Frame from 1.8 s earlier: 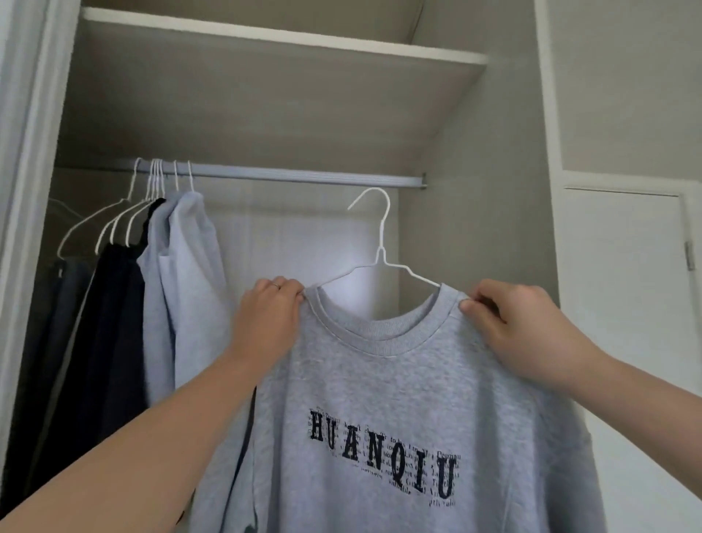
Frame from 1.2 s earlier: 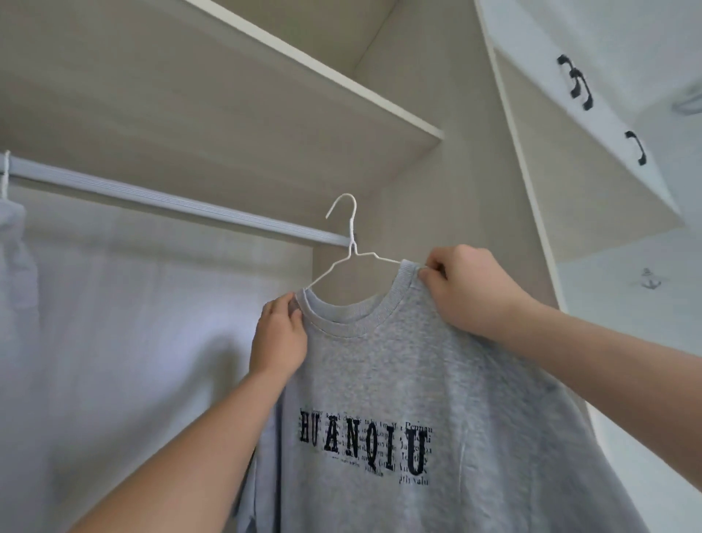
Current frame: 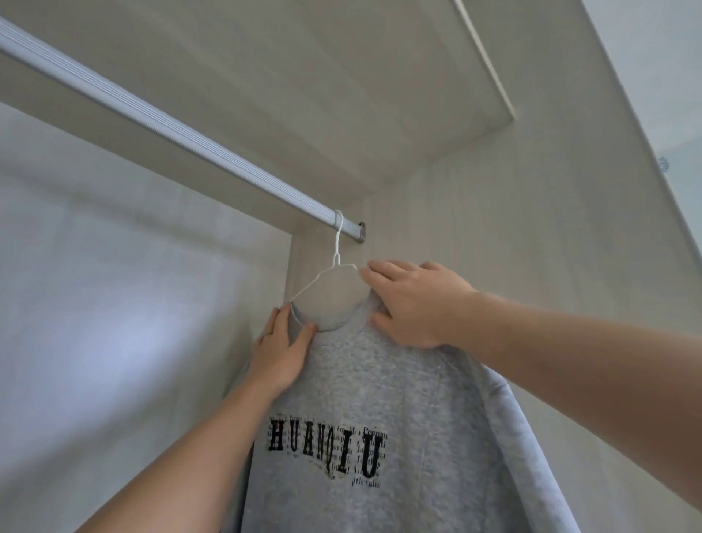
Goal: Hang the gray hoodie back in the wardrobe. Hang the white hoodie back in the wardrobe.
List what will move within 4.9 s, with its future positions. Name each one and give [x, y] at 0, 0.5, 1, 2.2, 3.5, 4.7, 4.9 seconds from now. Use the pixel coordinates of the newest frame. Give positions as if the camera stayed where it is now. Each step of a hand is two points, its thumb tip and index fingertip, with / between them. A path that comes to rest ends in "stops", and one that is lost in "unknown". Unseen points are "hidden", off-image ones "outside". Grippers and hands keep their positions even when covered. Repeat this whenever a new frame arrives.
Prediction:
gray HUANQIU top on hanger: [356, 445] [371, 447] outside stops
left hand: [314, 317]/[289, 297] [338, 320]/[314, 305] [373, 350]/[341, 308] unknown
right hand: [367, 305]/[361, 265] [378, 331]/[381, 273] [431, 370]/[434, 299] unknown

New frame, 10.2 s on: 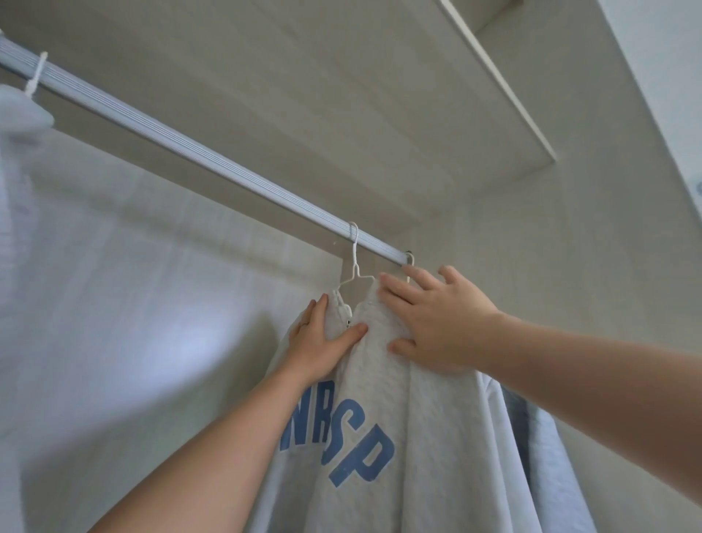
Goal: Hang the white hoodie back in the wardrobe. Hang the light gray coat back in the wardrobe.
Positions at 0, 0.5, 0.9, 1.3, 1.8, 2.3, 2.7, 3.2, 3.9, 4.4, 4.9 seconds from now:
white DNRSP hoodie on hanger: [378, 434] [426, 439] [430, 451] outside stops
left hand: [367, 324]/[325, 293] [422, 332]/[384, 309] [415, 340]/[378, 315] [488, 427]/[443, 368] unknown
right hand: [384, 339]/[378, 284] [434, 380]/[435, 308] [432, 380]/[435, 310] [584, 473]/[563, 396] unknown

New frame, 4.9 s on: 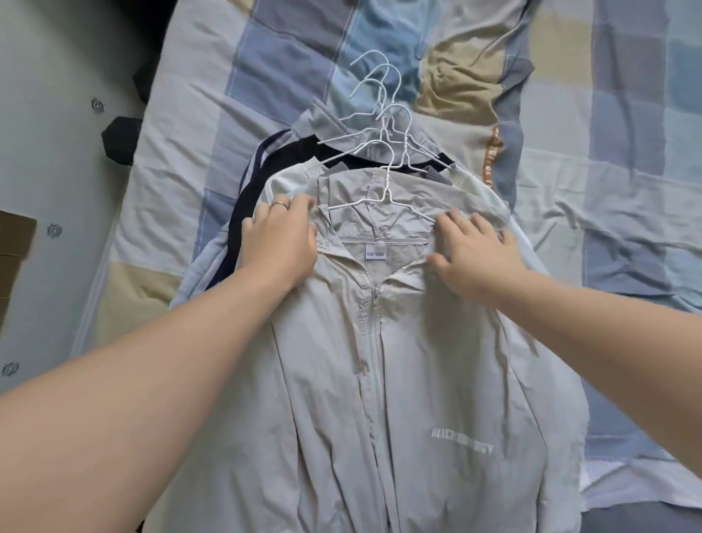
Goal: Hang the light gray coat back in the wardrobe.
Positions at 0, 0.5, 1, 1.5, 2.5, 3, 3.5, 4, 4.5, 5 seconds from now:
light gray zip coat on hanger: [384, 385] [397, 413] outside hidden hidden hidden hidden hidden hidden hidden
left hand: [310, 222]/[307, 199] [275, 240]/[283, 224] unknown
right hand: [431, 251]/[440, 213] [520, 256]/[515, 266] outside unknown

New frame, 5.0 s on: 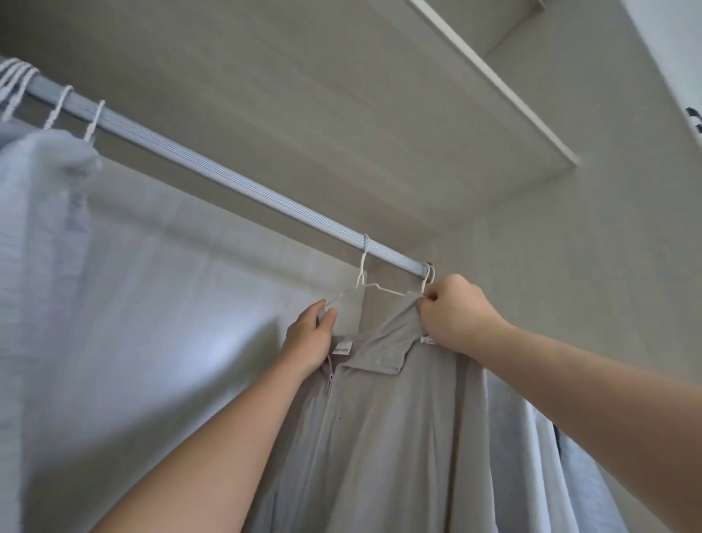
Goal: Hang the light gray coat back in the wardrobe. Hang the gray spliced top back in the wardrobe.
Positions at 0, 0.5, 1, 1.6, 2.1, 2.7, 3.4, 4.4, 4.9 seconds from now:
light gray zip coat on hanger: [378, 434] [416, 441] [440, 459] outside outside hidden hidden hidden hidden
left hand: [334, 308]/[326, 301] [377, 317]/[374, 302] [412, 328]/[403, 313] [559, 388]/[524, 337] unknown
right hand: [428, 299]/[429, 314] [417, 350]/[424, 294] [437, 363]/[449, 305] [659, 510]/[634, 417] unknown

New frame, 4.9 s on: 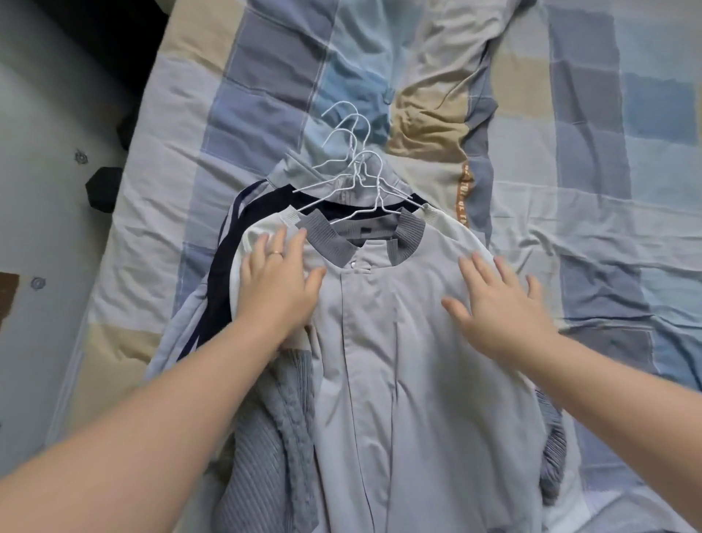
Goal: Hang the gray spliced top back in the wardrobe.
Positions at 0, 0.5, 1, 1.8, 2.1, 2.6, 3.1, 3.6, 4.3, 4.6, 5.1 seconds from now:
gray spliced jacket on hanger: [389, 379] [393, 370] outside hidden hidden hidden hidden hidden hidden hidden hidden
left hand: [319, 263]/[299, 227] [305, 240]/[299, 234] [258, 345]/[238, 331] unknown
right hand: [445, 292]/[462, 253] [438, 255]/[445, 216] [533, 293]/[547, 312] unknown

